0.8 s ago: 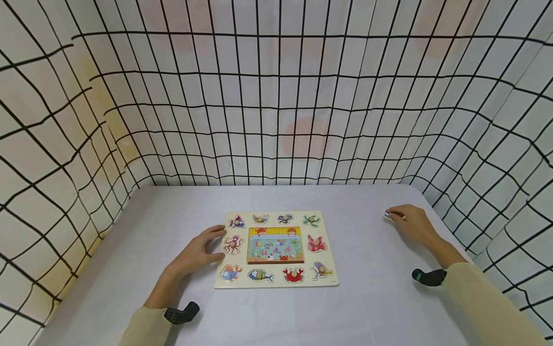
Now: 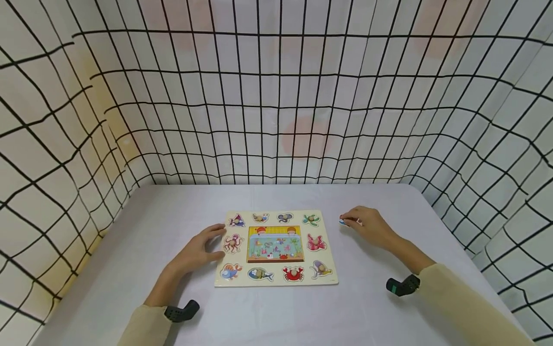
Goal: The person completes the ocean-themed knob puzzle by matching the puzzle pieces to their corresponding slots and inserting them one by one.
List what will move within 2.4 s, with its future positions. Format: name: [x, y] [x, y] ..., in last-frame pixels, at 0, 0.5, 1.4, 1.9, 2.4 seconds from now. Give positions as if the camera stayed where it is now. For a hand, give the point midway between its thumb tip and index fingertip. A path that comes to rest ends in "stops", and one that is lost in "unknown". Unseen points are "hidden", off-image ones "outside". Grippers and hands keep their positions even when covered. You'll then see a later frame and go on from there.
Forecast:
small blue fish puzzle piece: [344, 222] [316, 230] [268, 249] [237, 265] hidden
right hand: [346, 221] [317, 229] [269, 249] [240, 262] unknown

